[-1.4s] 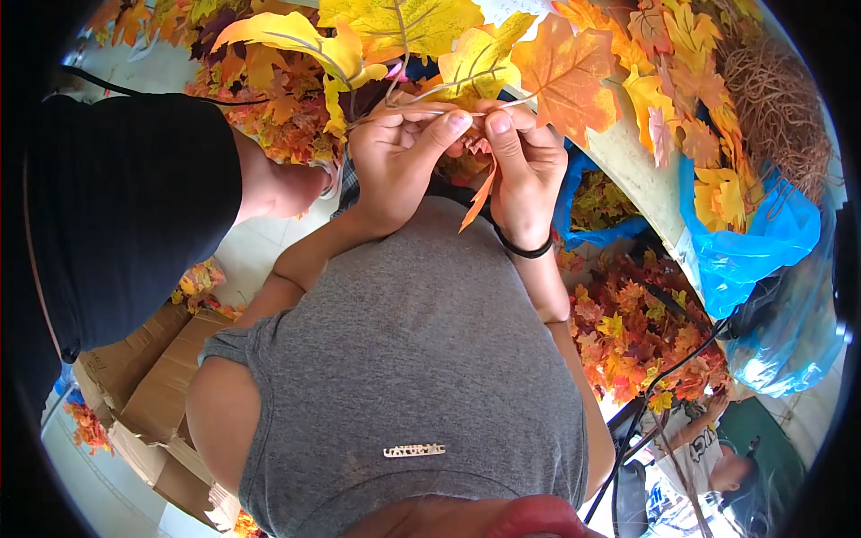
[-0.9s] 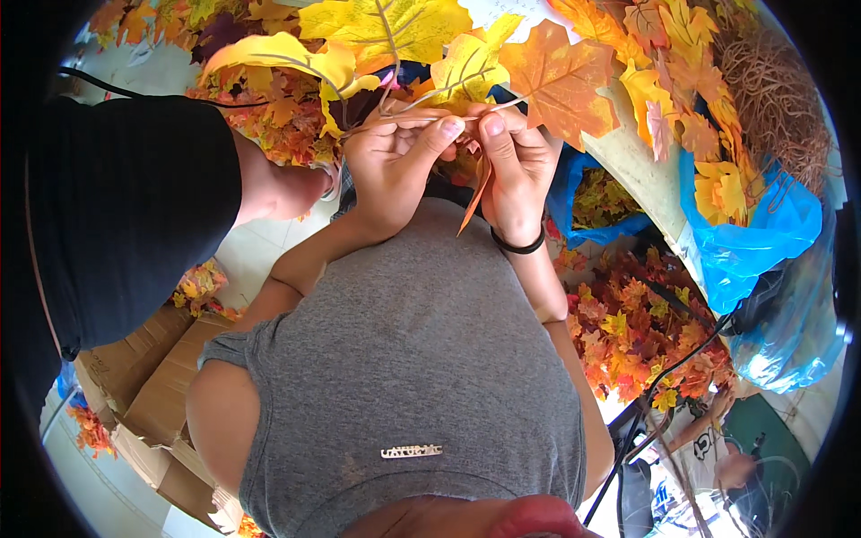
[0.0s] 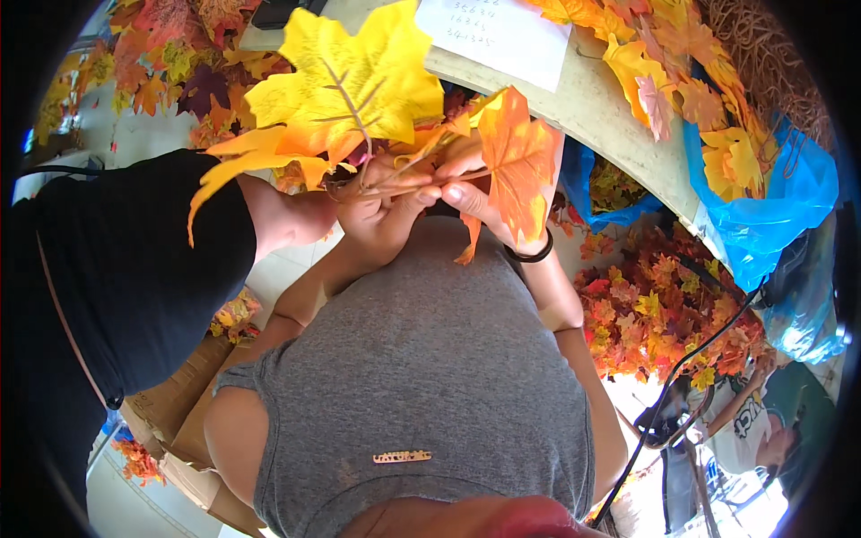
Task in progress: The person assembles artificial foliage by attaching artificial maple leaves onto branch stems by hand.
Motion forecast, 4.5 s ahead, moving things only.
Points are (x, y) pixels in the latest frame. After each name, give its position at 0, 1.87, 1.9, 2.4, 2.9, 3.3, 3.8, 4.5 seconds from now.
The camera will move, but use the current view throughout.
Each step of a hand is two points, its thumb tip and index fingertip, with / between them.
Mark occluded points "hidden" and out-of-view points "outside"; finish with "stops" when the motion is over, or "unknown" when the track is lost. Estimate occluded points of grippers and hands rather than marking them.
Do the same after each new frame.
artificial maple branch with yellow and orange leaves: (397, 141) (423, 87) (424, 87) (384, 207) (399, 222) (418, 187) (428, 139) (395, 123)
left hand: (439, 196)/(436, 181) (419, 90)/(428, 70) (419, 89)/(430, 68) (480, 197)/(485, 151) (456, 166)/(484, 124) (455, 171)/(510, 131) (464, 166)/(492, 150) (464, 152)/(482, 135)
right hand: (449, 189)/(446, 173) (521, 194)/(539, 157) (524, 190)/(537, 161) (552, 175)/(554, 162) (552, 167)/(549, 154) (580, 149)/(576, 130) (582, 138)/(579, 113) (499, 153)/(486, 139)

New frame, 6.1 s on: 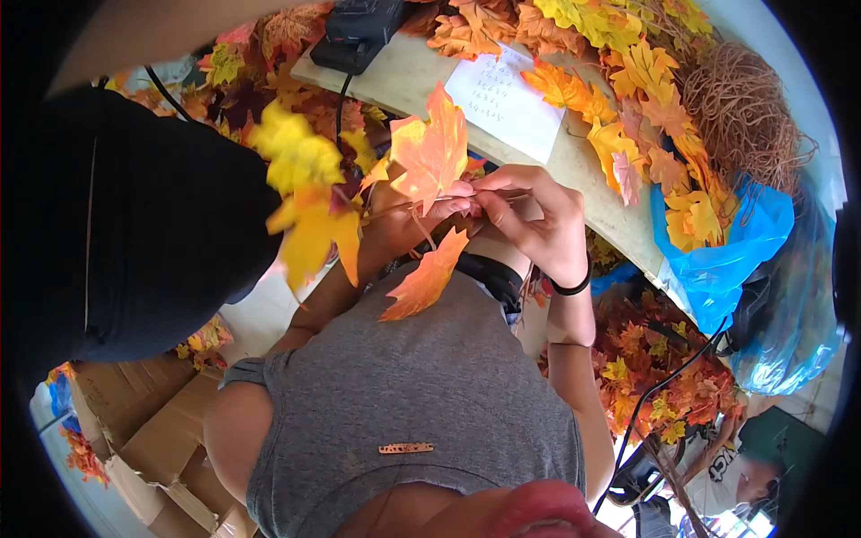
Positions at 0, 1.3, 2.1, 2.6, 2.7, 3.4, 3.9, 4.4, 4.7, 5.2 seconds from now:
artificial maple branch with yellow and orange leaves: (383, 195) (364, 151) (366, 153) (348, 150) (333, 159) (355, 162) (365, 177) (379, 184) (381, 187) (391, 209)
orange and pink dark-veined leaf sprig: hidden hidden hidden hidden (480, 10) (451, 346) (493, 306) (509, 320) (559, 258) (501, 173)
left hand: (464, 204)/(469, 179) (384, 153)/(391, 148) (402, 148)/(409, 145) (389, 143)/(396, 140) (374, 146)/(381, 143) (378, 160)/(389, 157) (412, 175)/(418, 177) (425, 184)/(428, 184) (431, 185)/(440, 181) (454, 222)/(460, 205)
right hand: (492, 197)/(492, 181) outside outside outside (555, 51)/(568, 51) (506, 345)/(493, 341) (513, 321)/(498, 315) (521, 324)/(519, 319) (563, 334)/(566, 314) (481, 213)/(484, 197)

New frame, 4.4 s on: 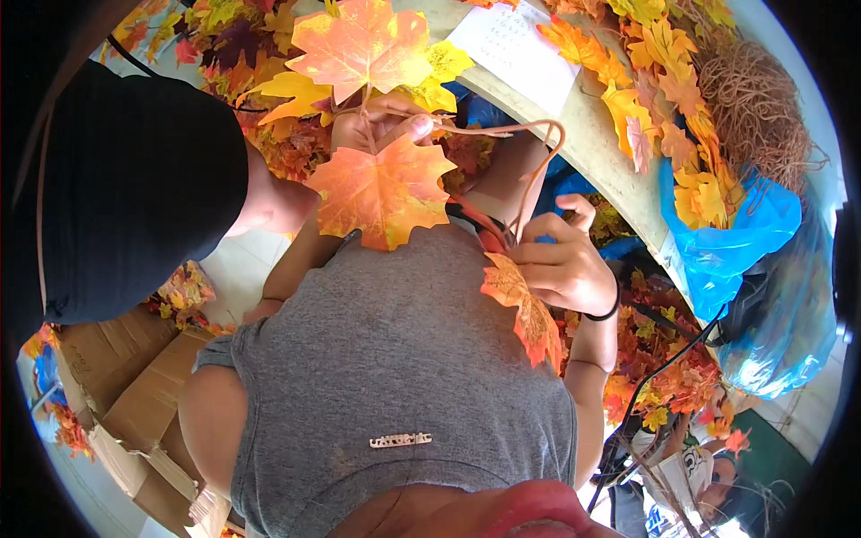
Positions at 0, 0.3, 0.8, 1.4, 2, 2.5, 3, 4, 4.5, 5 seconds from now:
artificial maple branch with yellow and orange leaves: (377, 114) (379, 119) (389, 139) (405, 137) (423, 149) (412, 152) (406, 144) (417, 75) (409, 80) (386, 111)
orange and pink dark-veined leaf sprig: (509, 276) (571, 208) (514, 110) (539, 118) (560, 169) (552, 146) (540, 141) (474, 74) (457, 86) (421, 129)
left hand: (428, 116)/(431, 119) (434, 119)/(444, 116) (459, 157)/(467, 140) (473, 160)/(480, 144) (477, 188)/(487, 164) (482, 169)/(481, 151) (476, 170)/(487, 157) (442, 83)/(460, 69) (418, 93)/(454, 76) (437, 140)/(443, 121)
right hand: (521, 281)/(520, 275) (571, 291)/(574, 271) (488, 151)/(493, 134) (508, 154)/(512, 139) (494, 193)/(502, 167) (509, 173)/(515, 165) (505, 168)/(506, 158) (558, 119)/(582, 85) (504, 141)/(501, 110) (476, 150)/(471, 142)

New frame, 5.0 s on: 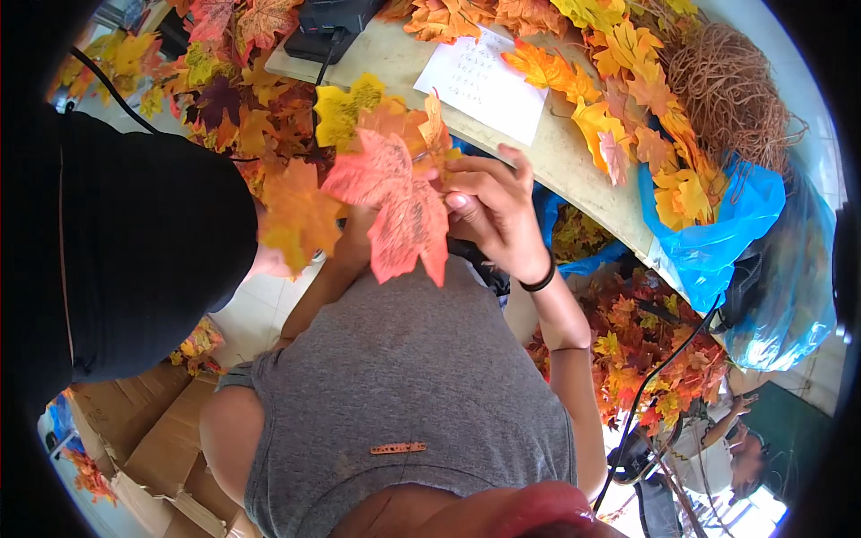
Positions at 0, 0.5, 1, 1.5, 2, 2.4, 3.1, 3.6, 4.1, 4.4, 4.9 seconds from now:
artificial maple branch with yellow and orange leaves: (366, 168) (374, 153) (362, 144) (368, 147) (392, 161) (413, 165) (415, 161) (419, 163) (413, 150) (406, 167) (382, 182)
orange and pink dark-veined leaf sprig: (401, 182) (416, 151) (382, 130) (365, 148) (384, 161) (406, 164) (406, 161) (422, 163) (433, 125) (428, 132) (433, 132)
golden yellow two-leaf sprig: hidden hidden hidden hidden hidden (693, 187) (732, 154) (725, 173) (563, 213) (534, 190) (517, 184)
left hand: (417, 189)/(421, 169) (416, 197)/(418, 181) (396, 170)/(406, 167) (342, 156)/(356, 156) (354, 168)/(368, 167) (380, 176)/(393, 176) (380, 177)/(394, 174) (398, 181)/(409, 176) (447, 183)/(450, 175) (454, 195)/(447, 187) (453, 203)/(442, 197)
right hand: (454, 196)/(448, 189) (436, 195)/(437, 203) (452, 179)/(439, 176) (501, 91)/(489, 69) (668, 150)/(647, 145) (686, 189)/(696, 182) (743, 198)/(751, 208) (715, 169)/(710, 164) (516, 217)/(521, 202) (497, 201)/(525, 179) (495, 207)/(539, 209)

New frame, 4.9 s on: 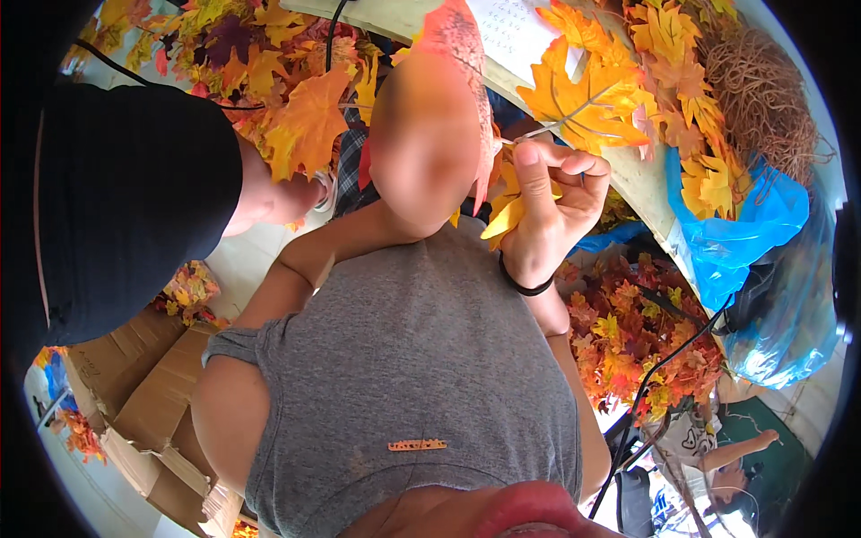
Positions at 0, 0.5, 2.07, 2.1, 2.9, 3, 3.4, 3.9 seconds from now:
artificial maple branch with yellow and orange leaves: (397, 114) (400, 119) (446, 100) (444, 98) (403, 82) (413, 77) (425, 76) (430, 78)
orange and pink dark-veined leaf sprig: (460, 67) (413, 126) (455, 54) (448, 55) (388, 39) (410, 39) (420, 35) (398, 39)
golden yellow two-leaf sprig: (549, 132) (558, 149) (435, 155) (433, 156) (437, 117) (447, 126) (452, 108) (452, 124)
left hand: (475, 146)/(462, 138) (470, 156)/(463, 129) (472, 106)/(499, 97) (471, 106)/(499, 97) (437, 100)/(442, 77) (457, 108)/(454, 87) (477, 107)/(482, 94) (478, 126)/(487, 112)
right hand: (522, 153)/(570, 164) (508, 170)/(517, 150) (523, 168)/(509, 150) (525, 172)/(511, 154) (494, 142)/(497, 117) (484, 145)/(491, 123) (488, 121)/(495, 113) (497, 125)/(499, 140)

